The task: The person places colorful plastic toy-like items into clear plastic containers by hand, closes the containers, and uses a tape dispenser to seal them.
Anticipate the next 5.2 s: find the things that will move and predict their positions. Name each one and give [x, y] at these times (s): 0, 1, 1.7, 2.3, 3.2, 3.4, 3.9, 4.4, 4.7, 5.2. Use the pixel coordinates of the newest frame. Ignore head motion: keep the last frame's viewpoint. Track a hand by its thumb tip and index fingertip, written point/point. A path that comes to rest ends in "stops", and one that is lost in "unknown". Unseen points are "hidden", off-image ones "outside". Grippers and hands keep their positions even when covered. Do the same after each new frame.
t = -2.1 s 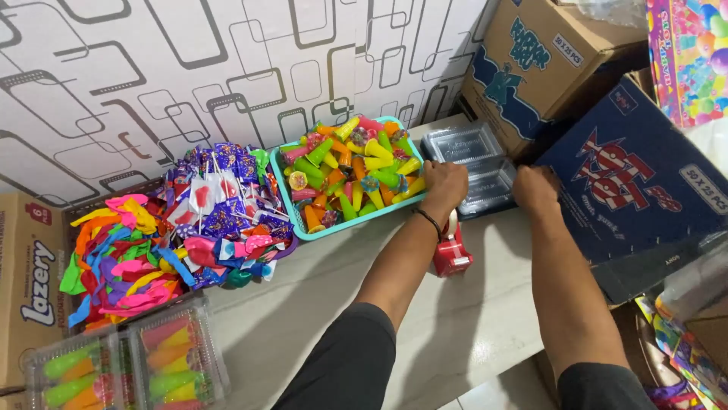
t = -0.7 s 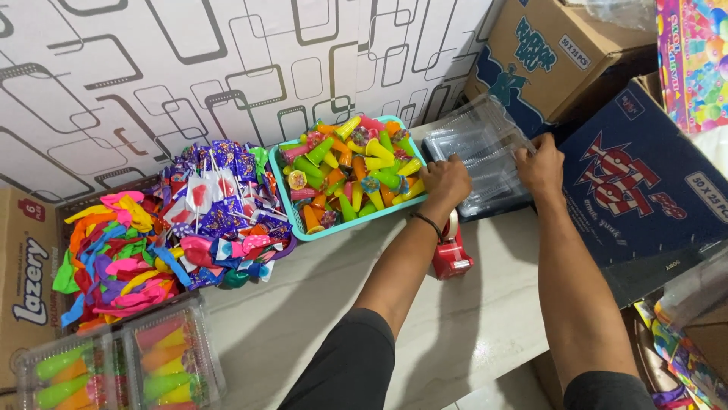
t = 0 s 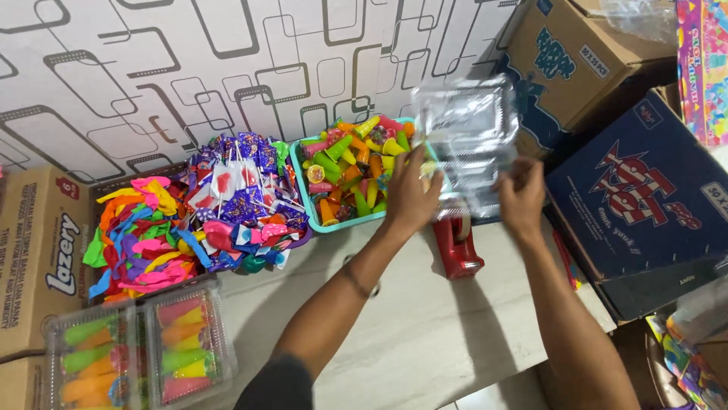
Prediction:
clear plastic clamshell container: [466, 146] [369, 283] [365, 282] stops
orange jelly cone: hidden hidden hidden hidden [359, 171] [364, 226] [355, 289] [359, 292] stops
left hand: [440, 176]/[425, 147] [350, 300]/[347, 284] [345, 293]/[334, 271] [347, 200]/[341, 187] [366, 176]/[357, 175] [368, 226]/[367, 235] [351, 295]/[354, 293] [351, 299]/[350, 292] stops
right hand: [506, 180]/[515, 162] [419, 286]/[416, 263] [409, 282]/[406, 256] [376, 206]/[374, 194] [369, 181]/[367, 163] [368, 227]/[366, 209] [357, 295]/[353, 282] [359, 301]/[358, 283] [356, 299]/[356, 289] [358, 302]/[367, 299]

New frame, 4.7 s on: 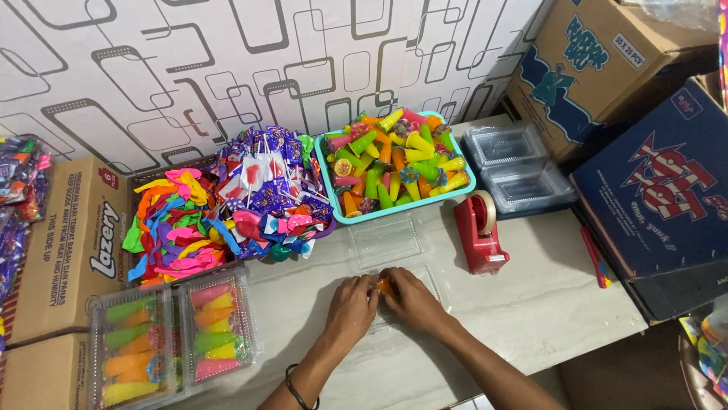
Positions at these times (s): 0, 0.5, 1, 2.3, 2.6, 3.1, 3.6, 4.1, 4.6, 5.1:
orange jelly cone: hidden hidden hidden [390, 159] [393, 225] [401, 291] [399, 297] [398, 293] stops
left hand: [375, 291]/[374, 279] [373, 288]/[375, 280] [376, 283]/[376, 280] [386, 171]/[383, 171] [392, 241]/[393, 241] [389, 290]/[393, 290] [384, 301]/[376, 282] [366, 292]/[375, 281] [362, 294]/[372, 286] [359, 296]/[371, 281]
right hand: [382, 291]/[381, 281] [383, 294]/[393, 291] [382, 290]/[392, 291] [398, 174]/[403, 175] [406, 240]/[404, 231] [407, 300]/[404, 276] [397, 299]/[396, 280] stops

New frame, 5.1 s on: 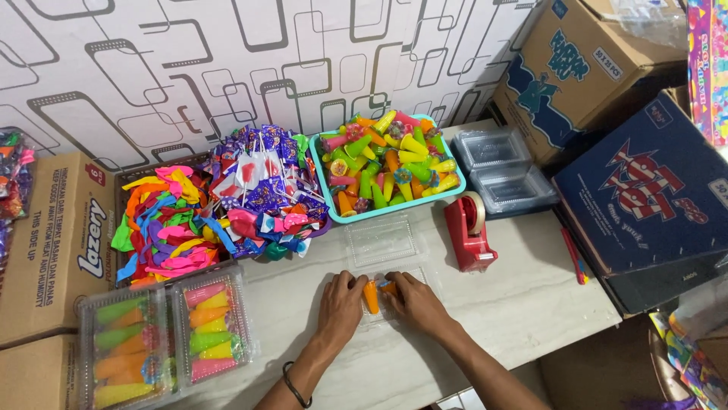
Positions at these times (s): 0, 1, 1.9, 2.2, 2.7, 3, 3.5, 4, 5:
orange jelly cone: [389, 288] [384, 284] [375, 285] [374, 284] [375, 284] [375, 285] [380, 294] stops
orange jelly cone: [392, 161] [392, 161] [392, 161] [392, 161] [392, 161] [392, 161] [392, 161] [393, 168] [395, 184]
left hand: [353, 293]/[366, 279] [360, 289]/[359, 279] [361, 285]/[354, 280] [359, 284]/[354, 280] [357, 280]/[356, 276] [358, 281]/[356, 278] [363, 251]/[363, 244] [384, 167]/[388, 161] [382, 178]/[385, 172]
right hand: [386, 295]/[387, 280] [385, 292]/[388, 270] [373, 293]/[376, 270] [376, 293]/[379, 268] [376, 291]/[383, 273] [375, 290]/[382, 272] [405, 242]/[401, 229] [387, 162]/[392, 160] [399, 196]/[408, 195]

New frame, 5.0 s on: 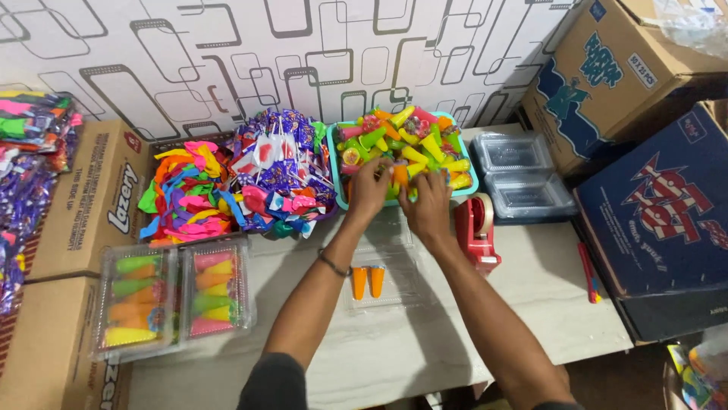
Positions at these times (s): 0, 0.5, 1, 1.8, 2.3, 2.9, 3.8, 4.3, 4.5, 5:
orange jelly cone: [400, 177] [395, 272] [395, 279] [391, 275] [394, 281] stops
green jelly cone: hidden [421, 189] [421, 189] [421, 189] [421, 189] [429, 187] [417, 268] [412, 268] stops
left hand: [389, 169]/[392, 164] [382, 261]/[391, 258] [389, 264]/[392, 266] [382, 262]/[386, 263] [400, 225]/[401, 220] [431, 171]/[426, 177] [403, 268]/[408, 264] [401, 265]/[402, 263] stops
right hand: [404, 188]/[413, 189] [395, 284]/[403, 272] [394, 288]/[400, 274] [390, 287]/[392, 267] [429, 230]/[433, 228] [437, 187]/[435, 182] [415, 275]/[423, 258] [410, 275]/[414, 258] [411, 274]/[413, 265] [410, 273]/[413, 266]

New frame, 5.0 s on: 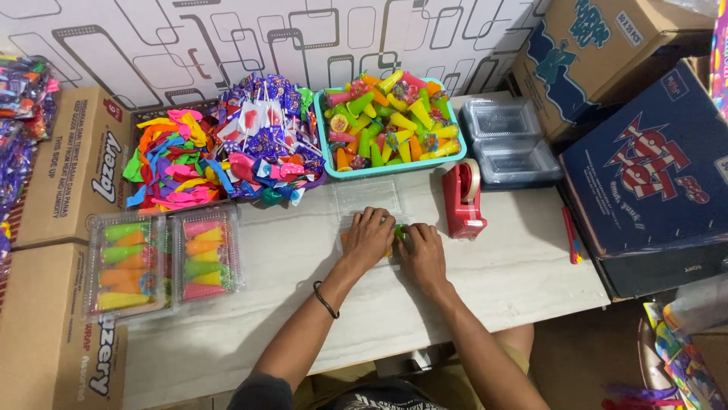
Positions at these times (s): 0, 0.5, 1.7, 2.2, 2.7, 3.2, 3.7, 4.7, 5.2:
yellow jelly cone: [404, 150] [404, 150] [400, 141] [379, 182] [360, 250] [358, 251] [358, 247] stops
left hand: [392, 228]/[391, 227] [394, 228]/[390, 226] [388, 139]/[392, 128] [371, 194]/[376, 184] [355, 269]/[358, 262] [354, 266]/[355, 265] [354, 263]/[355, 261] [364, 160]/[362, 143] [365, 148]/[364, 135]
right hand: [399, 238]/[403, 231] [400, 239]/[403, 232] [401, 150]/[403, 135] [384, 199]/[381, 189] [367, 269]/[363, 260] [369, 267]/[365, 261] [367, 262]/[364, 258] [372, 162]/[363, 140] [374, 147]/[365, 129]

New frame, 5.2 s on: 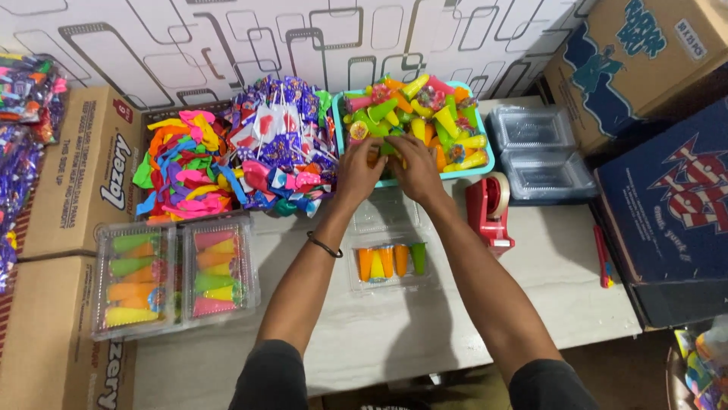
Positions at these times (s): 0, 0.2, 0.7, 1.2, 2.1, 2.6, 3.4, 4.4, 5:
green jelly cone: [387, 149] [395, 174] [399, 259] [394, 258] [394, 258] [396, 263] [396, 263] hidden hidden
green jelly cone: [396, 167] [396, 167] [396, 167] [396, 167] [396, 167] [396, 167] [396, 173] [418, 259] [415, 256]
left hand: [384, 158]/[384, 144] [392, 195]/[393, 175] [394, 282]/[399, 271] [394, 275]/[397, 269] [397, 275]/[394, 264] [385, 167]/[392, 157] [386, 173]/[394, 163] [410, 276]/[417, 263] [411, 274]/[414, 265]
right hand: [393, 156]/[385, 137] [400, 192]/[398, 173] [403, 285]/[399, 269] [401, 278]/[399, 269] [401, 276]/[399, 269] [422, 173]/[413, 166] [406, 173]/[403, 172] [417, 278]/[421, 254] [418, 278]/[418, 259]

